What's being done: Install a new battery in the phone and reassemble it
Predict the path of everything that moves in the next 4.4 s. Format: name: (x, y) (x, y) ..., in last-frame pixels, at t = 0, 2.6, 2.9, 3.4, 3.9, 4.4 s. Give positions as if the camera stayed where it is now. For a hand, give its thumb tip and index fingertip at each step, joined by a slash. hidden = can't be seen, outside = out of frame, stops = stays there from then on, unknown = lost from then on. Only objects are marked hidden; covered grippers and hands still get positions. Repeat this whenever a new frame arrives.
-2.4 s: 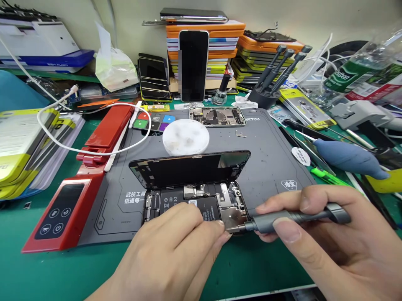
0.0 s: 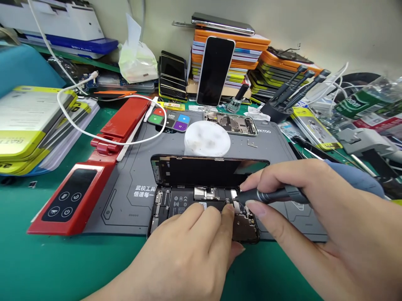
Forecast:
gray precision screwdriver: (271, 196) (386, 191) (317, 230) (305, 223) (306, 224) (301, 221)
left hand: (234, 238)/(231, 212) (231, 237)/(238, 225) (231, 235)/(243, 219) (230, 240)/(242, 228) (230, 239)/(243, 231) (229, 239)/(244, 231)
right hand: (254, 198)/(257, 185) (347, 169)/(373, 177) (293, 209)/(317, 219) (280, 202)/(303, 211) (274, 207)/(308, 212) (283, 193)/(303, 198)

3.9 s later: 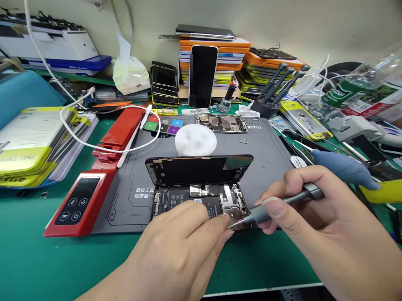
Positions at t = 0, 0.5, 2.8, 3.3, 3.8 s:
gray precision screwdriver: (280, 206) (278, 205) hidden (290, 212) (291, 212)
left hand: (222, 228)/(234, 220) (221, 228)/(235, 220) (220, 225)/(227, 217) (217, 222)/(226, 214) (212, 221)/(224, 214)
right hand: (249, 193)/(285, 197) (258, 180)/(284, 185) unknown

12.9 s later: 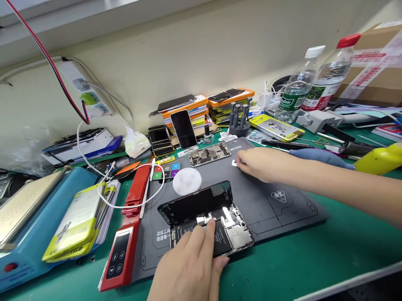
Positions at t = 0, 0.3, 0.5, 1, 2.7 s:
small silver metal bracket: (234, 163) (258, 179) (266, 188) (266, 188) hidden
left hand: (208, 249)/(211, 220) (209, 251)/(213, 220) (210, 252)/(215, 221) (212, 248)/(214, 219) (165, 208)/(165, 196)
right hand: (237, 170)/(241, 164) (261, 184)/(271, 182) (268, 192)/(281, 194) (266, 192)/(278, 194) unknown

